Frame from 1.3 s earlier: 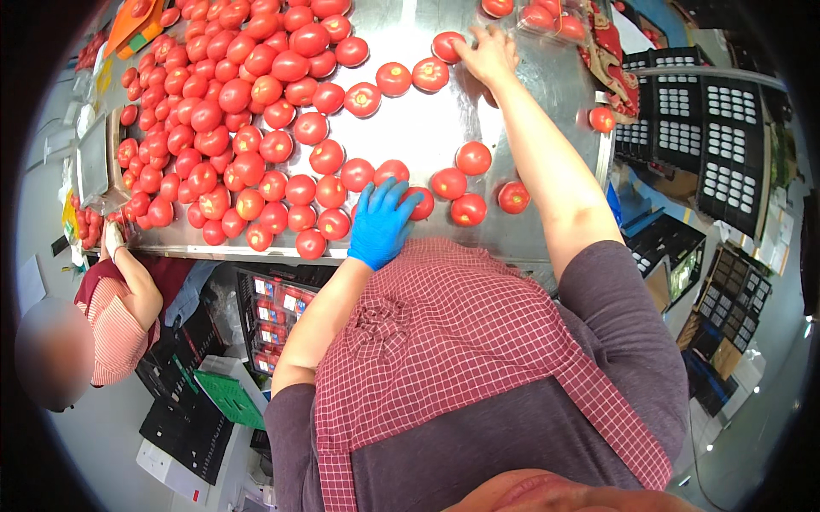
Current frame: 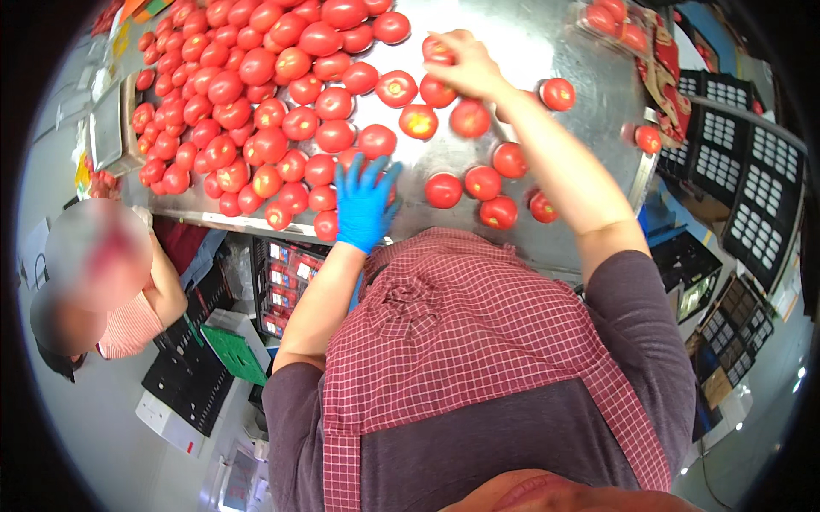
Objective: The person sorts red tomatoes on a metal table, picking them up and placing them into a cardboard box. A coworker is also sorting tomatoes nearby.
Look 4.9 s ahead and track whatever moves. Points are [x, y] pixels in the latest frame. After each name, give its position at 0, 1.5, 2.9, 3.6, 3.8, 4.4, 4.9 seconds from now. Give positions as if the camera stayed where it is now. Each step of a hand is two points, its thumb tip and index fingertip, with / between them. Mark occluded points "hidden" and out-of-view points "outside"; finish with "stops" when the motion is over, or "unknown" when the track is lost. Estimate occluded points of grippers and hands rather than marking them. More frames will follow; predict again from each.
clear plastic punnet of tomatoes: [615, 26] outside outside stops
red tomato: hidden [505, 162] [505, 162] [502, 157] [498, 160] [477, 156] [435, 172]
red tomato: [470, 119] [455, 166] stops
red tomato with yellow top: [418, 122] [406, 134] stops
left hand: [400, 199]/[400, 166] [310, 198]/[281, 193] [331, 209]/[308, 199] [332, 212]/[310, 204] [332, 211]/[310, 203] [339, 216]/[314, 207] [427, 191]/[403, 151]
right hand: [426, 72]/[431, 40] [451, 25]/outside [393, 46]/[414, 8] [494, 141]/[501, 118] [486, 151]/[497, 121] [462, 151]/[481, 113] [433, 176]/[440, 133]

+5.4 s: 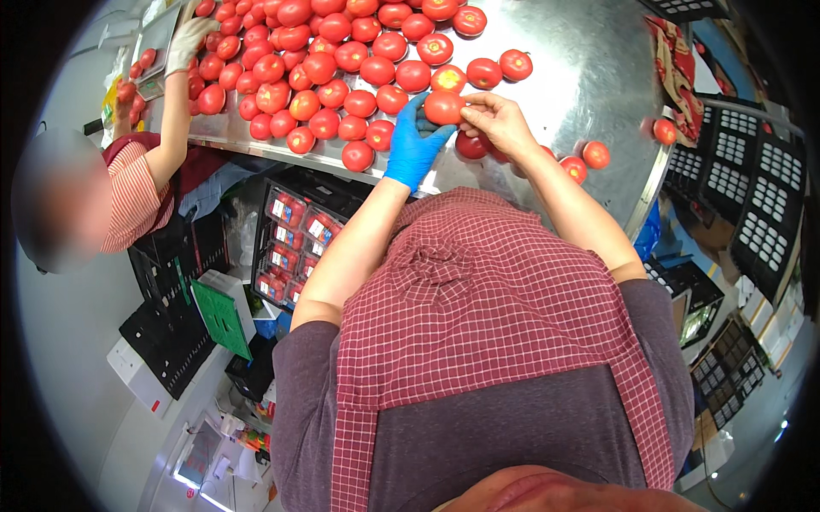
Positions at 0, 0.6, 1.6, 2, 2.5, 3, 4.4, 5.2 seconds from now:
red tomato: [443, 108] [367, 103] [343, 77] [343, 77] hidden hidden hidden hidden
red tomato: [475, 110] [454, 114] [416, 104] [405, 88] [434, 113] [586, 200] hidden hidden
red tomato with yellow top: [448, 79] [448, 79] [448, 83] [443, 89] [465, 107] [592, 188] hidden hidden
left hand: [456, 127]/[430, 95] [362, 96]/[374, 98] [436, 118]/[409, 88] [425, 106]/[394, 70] [439, 127]/[422, 97] [499, 169]/[512, 136] [461, 176]/[462, 163] [462, 153]/[444, 117]
right hand: [463, 109]/[460, 101] [459, 126]/[464, 93] [451, 99]/[456, 72] [448, 106]/[443, 72] [447, 129]/[451, 91] [583, 184]/[580, 163] [575, 149]/[591, 131] [661, 313]/[668, 326]

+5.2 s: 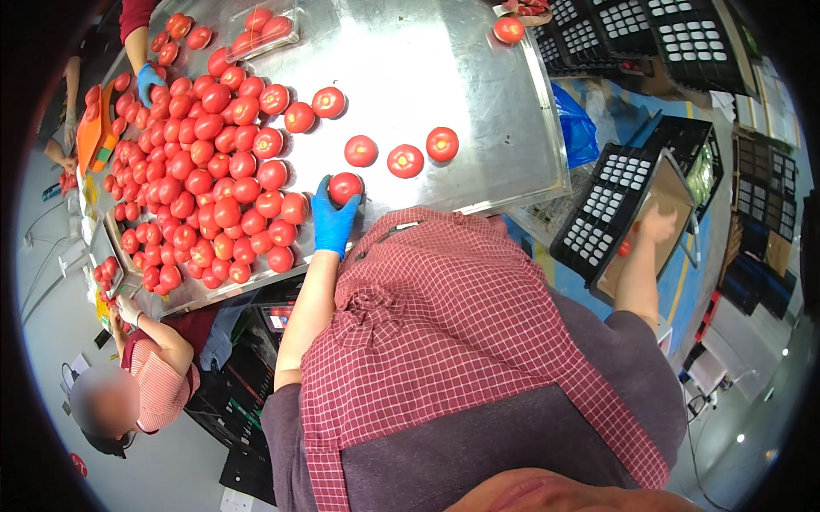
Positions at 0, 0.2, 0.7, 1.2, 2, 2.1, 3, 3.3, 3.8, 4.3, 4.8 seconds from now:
clear plastic punnet of tomatoes: [263, 32] [263, 32] [263, 32] [263, 32] [247, 35] [245, 35] [120, 204] [120, 321] stops
red tomato: [345, 188] [348, 187] [344, 193] [345, 189] [340, 219] [339, 220] [334, 220] [337, 220] [338, 218] [312, 211] [288, 211]
red tomato: [509, 29] [509, 29] [551, 53] hidden hidden hidden hidden hidden hidden hidden hidden
red tomato: [328, 102] [328, 102] [328, 102] [328, 102] [328, 102] [328, 102] [328, 102] [328, 102] [325, 106] [313, 135] [279, 180]
left hand: [358, 196]/[327, 177] [362, 196]/[332, 177] [363, 202]/[330, 185] [369, 191]/[337, 177] [368, 223]/[341, 206] [368, 223]/[342, 205] [367, 221]/[343, 204] [369, 222]/[343, 205] [367, 217]/[339, 205] [342, 207]/[313, 194] [321, 203]/[288, 185]
right hand: [654, 194]/[671, 201] [564, 90]/[576, 71] [541, 61]/[557, 44] [655, 217]/[666, 224] [301, 14]/[311, 17] [297, 12]/[307, 15] [175, 133]/[178, 130] [210, 119]/[219, 115] [346, 115]/[333, 86] [331, 144]/[327, 109] [315, 182]/[296, 142]

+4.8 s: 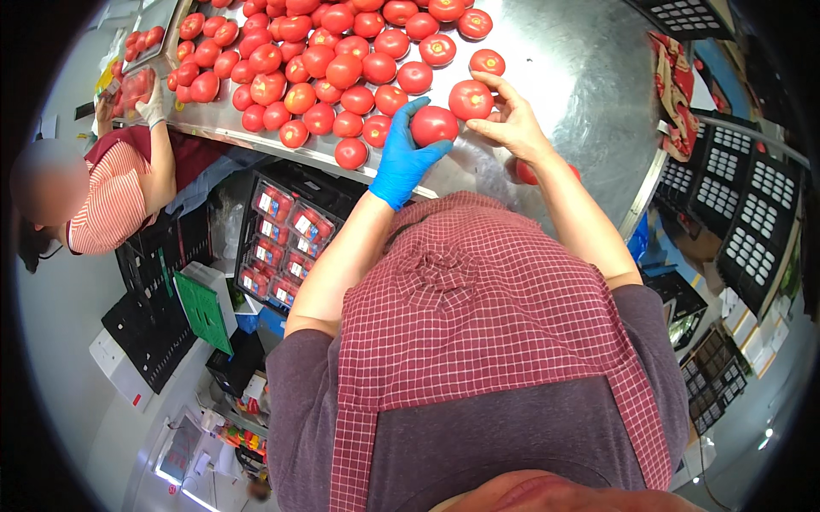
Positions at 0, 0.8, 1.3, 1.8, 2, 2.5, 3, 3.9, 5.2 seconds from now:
red tomato: [433, 127] [426, 127] [424, 121] [425, 120] [429, 119] [431, 131] [438, 163] [430, 171] [320, 57]
red tomato: [470, 100] [473, 106] [471, 104] [475, 107] [478, 109] [476, 112] [473, 134] [436, 129] [281, 32]
red tomato: [508, 129] [508, 129] [508, 129] [508, 129] [508, 129] [508, 129] [508, 129] [483, 128] hidden
red tomato: [573, 173] [573, 173] [573, 173] [573, 173] [573, 173] [573, 173] [573, 173] [573, 173] [524, 177]
left hand: [451, 142]/[427, 100] [420, 122]/[429, 116] [403, 109]/[431, 112] [441, 135]/[414, 90] [449, 142]/[419, 90] [433, 129]/[428, 100] [458, 158]/[454, 117] [415, 122]/[448, 132] [279, 32]/[313, 27]
right hand: [468, 123]/[474, 76] [470, 123]/[476, 90] [470, 128]/[479, 85] [471, 131]/[483, 86] [471, 132]/[484, 85] [495, 106]/[470, 107] [490, 109]/[470, 150] [498, 119]/[479, 119] [520, 193]/[532, 155]

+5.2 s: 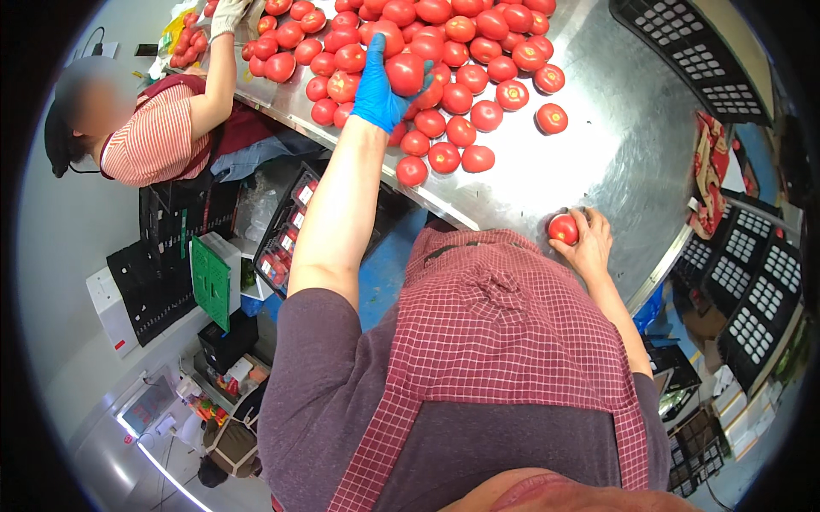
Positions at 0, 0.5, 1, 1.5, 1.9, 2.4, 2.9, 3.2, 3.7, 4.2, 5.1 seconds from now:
red tomato: [406, 73] [377, 58] hidden hidden hidden hidden hidden hidden hidden hidden hidden
red tomato: [383, 38] [351, 38] hidden hidden hidden hidden hidden hidden hidden hidden hidden
red tomato: [562, 229] [569, 225] [564, 201] [506, 194] [499, 181] [495, 167] [492, 197] [487, 205] [479, 213] [379, 86] hidden
red tomato: [561, 219] [561, 219] [561, 219] [561, 219] [531, 220] [529, 171] [518, 171] [505, 169] [502, 169] [531, 169] [546, 168]
left hand: [377, 37]/[403, 41] [353, 38]/[367, 36] [432, 91]/[423, 74] [519, 213]/[514, 174] [496, 177]/[497, 162] [496, 184]/[488, 134] [510, 186]/[506, 157] [508, 186]/[502, 163] [483, 162]/[501, 171] [396, 88]/[378, 59] [453, 53]/[450, 24]
right hand: [554, 244]/[573, 211] [563, 239]/[580, 215] [565, 209]/[566, 200] [515, 209]/[516, 187] [525, 238]/[532, 203] [532, 190]/[540, 149] [550, 156]/[519, 169] [524, 161]/[508, 167] [491, 195]/[500, 144] [520, 171]/[530, 154] [529, 129]/[550, 112]

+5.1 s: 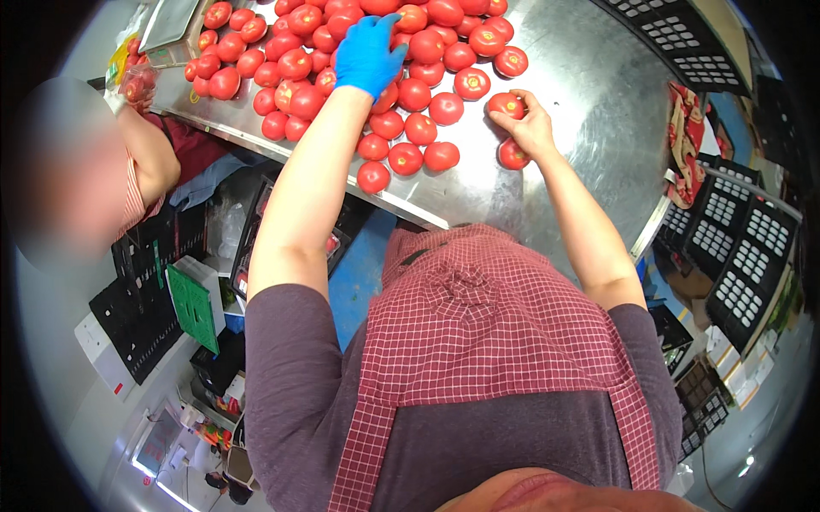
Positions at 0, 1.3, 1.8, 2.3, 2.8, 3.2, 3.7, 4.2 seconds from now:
red tomato: [514, 154] [508, 152] [488, 148] [471, 172] [457, 171] [444, 168] [494, 203] [554, 266]
red tomato: [506, 106] [418, 83] [449, 190] [453, 200] [430, 192] [404, 185] [449, 208] hidden
left hand: [403, 45]/[397, 13] [424, 94]/[418, 61] [466, 179]/[461, 149] [485, 211]/[465, 150] [464, 206]/[450, 151] [440, 203]/[435, 145] [466, 190]/[473, 180] [567, 235]/[565, 246]
right hand: [493, 115]/[513, 95] [502, 167]/[511, 131] [480, 172]/[494, 131] [497, 161]/[476, 192] [477, 176]/[471, 164] [454, 177]/[448, 153] [489, 210]/[489, 187] [542, 286]/[558, 253]

